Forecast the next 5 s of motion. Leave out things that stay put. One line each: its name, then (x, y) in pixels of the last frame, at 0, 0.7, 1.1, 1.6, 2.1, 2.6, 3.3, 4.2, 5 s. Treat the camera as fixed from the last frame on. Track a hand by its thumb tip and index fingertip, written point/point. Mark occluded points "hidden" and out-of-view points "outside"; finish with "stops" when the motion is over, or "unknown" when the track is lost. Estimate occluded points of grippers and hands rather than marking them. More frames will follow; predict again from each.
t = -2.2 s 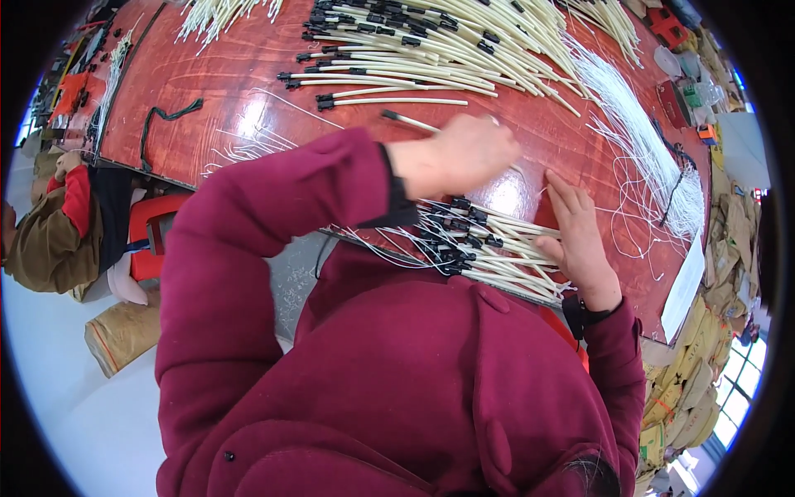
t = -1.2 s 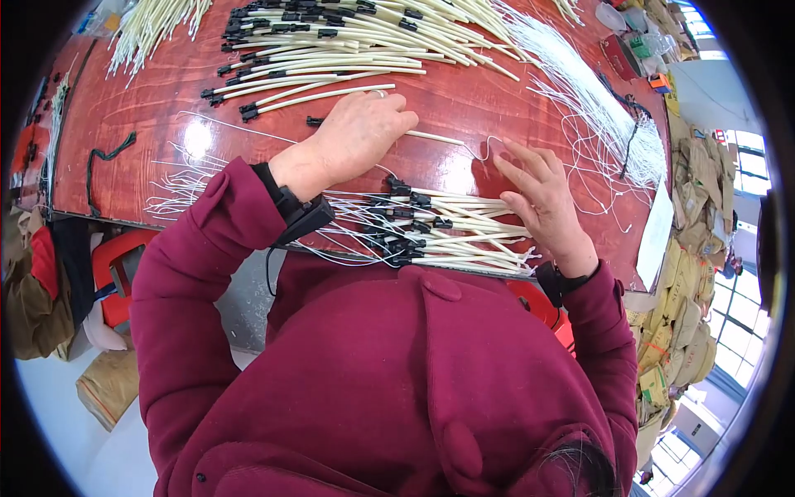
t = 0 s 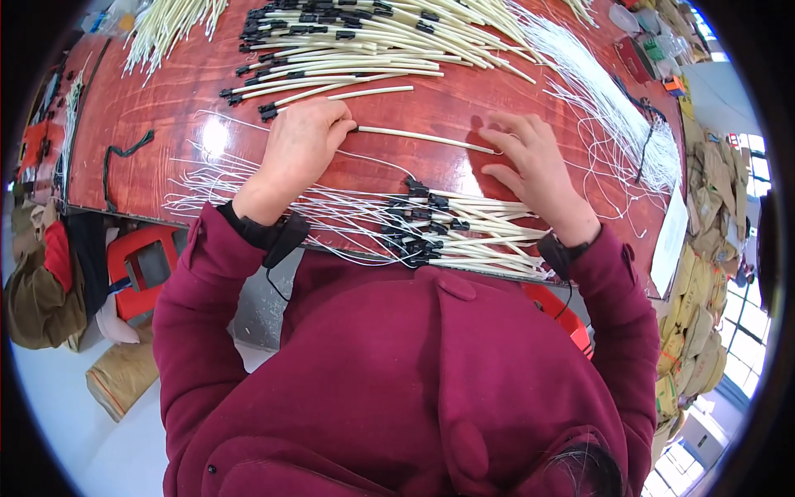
cream tube with black connector: (422, 137) (479, 236) hidden hidden hidden hidden hidden hidden hidden
cream tube with black connector: (339, 97) (339, 97) (339, 97) (339, 97) (339, 97) (339, 97) (339, 97) (332, 99) (269, 141)
thin white string: (499, 153) (360, 225) hidden hidden hidden hidden hidden hidden hidden
thin white string: hidden hidden (606, 150) (601, 171) (601, 183) (543, 150) (519, 154) (517, 152) (510, 150)
left hand: (353, 122)/(344, 109) (168, 187)/(164, 193) (296, 95)/(290, 87) (547, 163)/(548, 160) (541, 170)/(535, 165) (395, 107)/(389, 108) (372, 130)/(367, 132) (379, 99)/(382, 89) (310, 131)/(314, 125)
right hand: (493, 164)/(490, 127) (540, 247)/(549, 228) (560, 156)/(579, 132) (536, 209)/(547, 178) (540, 221)/(552, 182) (583, 190)/(598, 163) (524, 206)/(526, 158) (532, 195)/(531, 155) (534, 190)/(533, 154)

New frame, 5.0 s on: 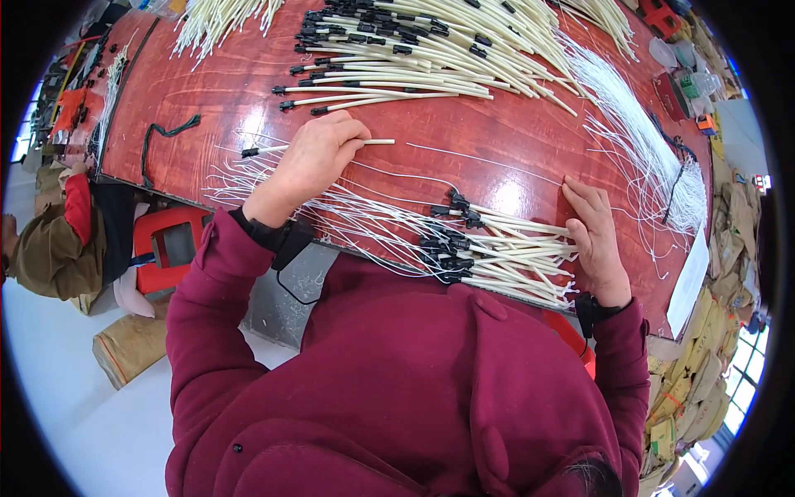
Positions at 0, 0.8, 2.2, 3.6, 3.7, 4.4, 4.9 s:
cream tube with black connector: (319, 144) (327, 141) (448, 148) hidden hidden hidden hidden
thin white string: (547, 179) (544, 180) (512, 170) hidden hidden hidden hidden
thin white string: hidden hidden hidden (614, 196) (611, 196) (561, 185) (560, 184)
left hand: (358, 139)/(363, 134) (367, 138)/(370, 131) (349, 115)/(341, 116) (520, 156)/(519, 145) (518, 154)/(515, 149) (420, 136)/(416, 131) (411, 134)/(403, 121)
right hand: (565, 220)/(568, 185) (557, 223)/(564, 187) (514, 170)/(515, 167) (544, 198)/(551, 166) (544, 200)/(548, 167) (569, 230)/(582, 187) (567, 229)/(580, 184)

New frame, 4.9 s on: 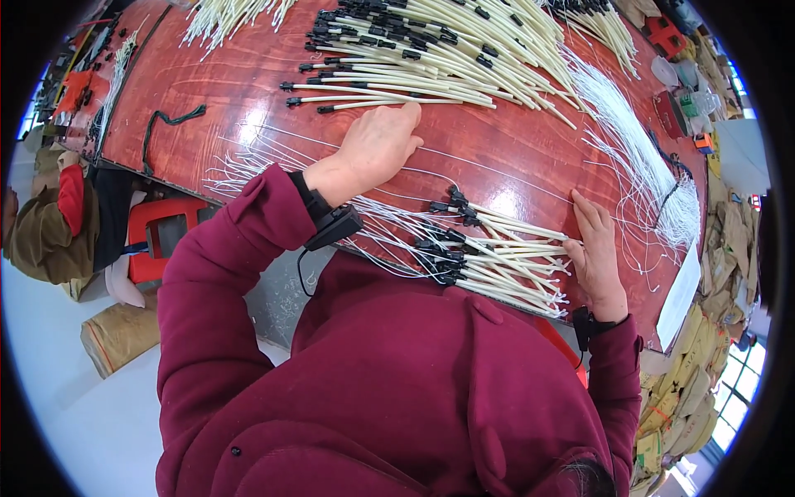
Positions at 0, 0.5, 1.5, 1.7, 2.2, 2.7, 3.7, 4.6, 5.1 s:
cream tube with black connector: (355, 97) (356, 97) (325, 139) (326, 140) (331, 137) (329, 143) (344, 134) (361, 128) (361, 129)
left hand: (414, 138)/(407, 125) (393, 93)/(399, 86) (383, 146)/(392, 138) (385, 146)/(394, 138) (388, 141)/(395, 134) (388, 139)/(393, 134) (401, 124)/(406, 119) (405, 118)/(423, 108) (412, 119)/(433, 113)

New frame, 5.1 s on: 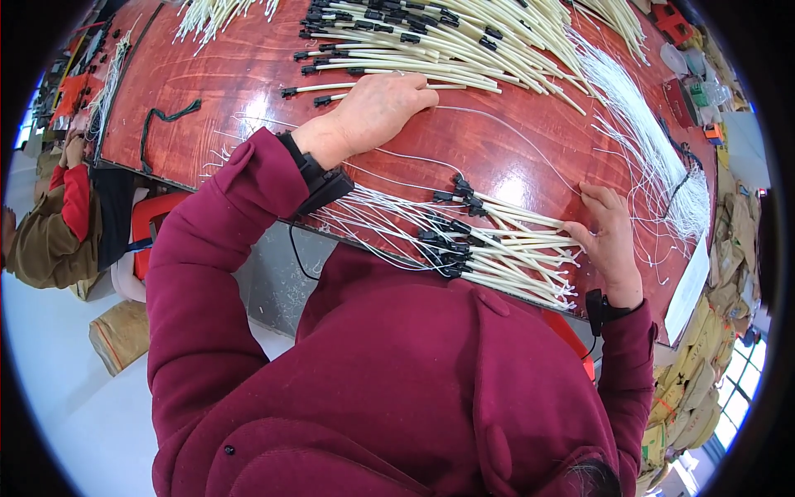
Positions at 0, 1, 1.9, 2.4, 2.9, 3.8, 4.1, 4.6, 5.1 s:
cream tube with black connector: (360, 117) (373, 121) (420, 121) (486, 153) (478, 153) (476, 151) (487, 152) (479, 151) (479, 149)
thin white string: (562, 178) (565, 180) (558, 177) (561, 186) (554, 199) (551, 180) stops
left hand: (413, 105)/(435, 98) (418, 125)/(444, 121) (477, 145)/(480, 138) (476, 139)/(476, 123) (487, 162)/(494, 153) (488, 158)/(493, 155) stops
right hand: (566, 227)/(584, 195) (568, 223)/(583, 194) (552, 226)/(569, 178) (558, 204)/(573, 160) (562, 224)/(561, 190) (547, 221)/(548, 185) (554, 220)/(556, 181) (547, 228)/(555, 186) (559, 226)/(557, 189)

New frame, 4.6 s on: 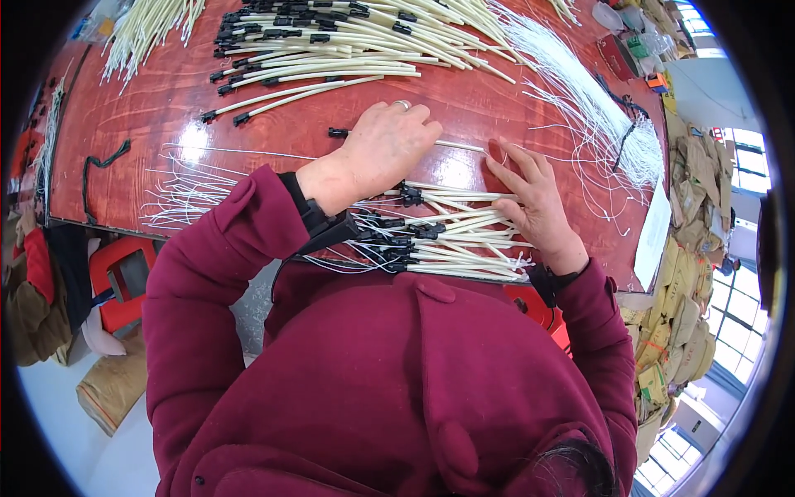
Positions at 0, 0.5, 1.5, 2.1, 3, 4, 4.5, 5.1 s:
cream tube with black connector: (407, 139) (407, 137) (412, 138) (413, 135) (424, 140) (437, 143) (459, 233) hidden
thin white string: (491, 153) (490, 157) (497, 167) (502, 160) (511, 172) (515, 192) (328, 211) hidden
left hand: (413, 143)/(420, 136) (413, 141)/(420, 137) (417, 143)/(424, 138) (411, 138)/(424, 131) (428, 144)/(434, 138) (346, 94)/(344, 84) (100, 175)/(105, 173) (377, 168)/(383, 141)
right hand: (491, 204)/(493, 160) (502, 199)/(495, 162) (500, 203)/(498, 173) (493, 184)/(504, 146) (502, 175)/(505, 165) (505, 189)/(506, 186) (532, 247)/(531, 234) (554, 161)/(553, 130)

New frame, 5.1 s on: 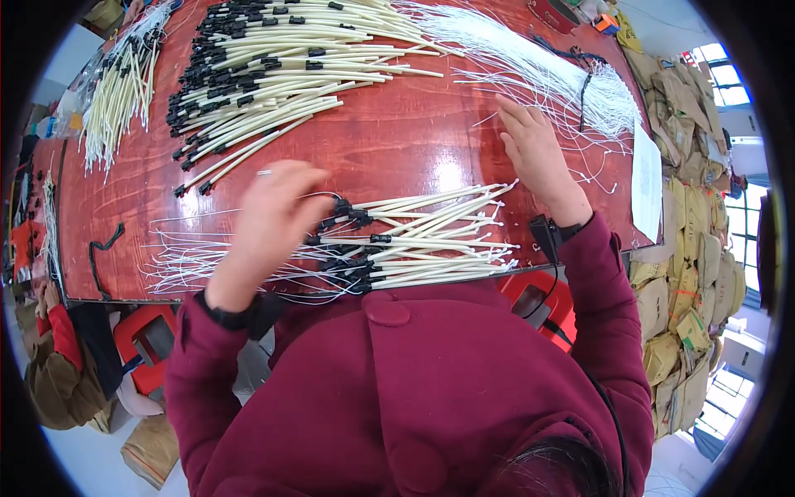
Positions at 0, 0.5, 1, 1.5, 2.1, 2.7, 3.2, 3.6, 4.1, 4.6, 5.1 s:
cream tube with black connector: (238, 154) (238, 154) (238, 154) (238, 154) (238, 154) (237, 160) (232, 197) (237, 198) (242, 199) (243, 200) (247, 191)
thin white string: (540, 118) (529, 111) (540, 117) (503, 120) (450, 140) stops
left hand: (324, 201)/(322, 174) (446, 143)/(439, 117) (464, 132)/(460, 111) (390, 137)/(388, 132) (316, 155)/(313, 151) (261, 140)/(260, 134) (276, 174)/(276, 166) unknown
right hand: (508, 137)/(497, 107) (493, 142)/(463, 107) (518, 157)/(493, 118) (513, 148)/(496, 113) (465, 177)/(469, 133) (462, 179)/(463, 135) (467, 175)/(466, 139) (461, 177)/(467, 140) stops

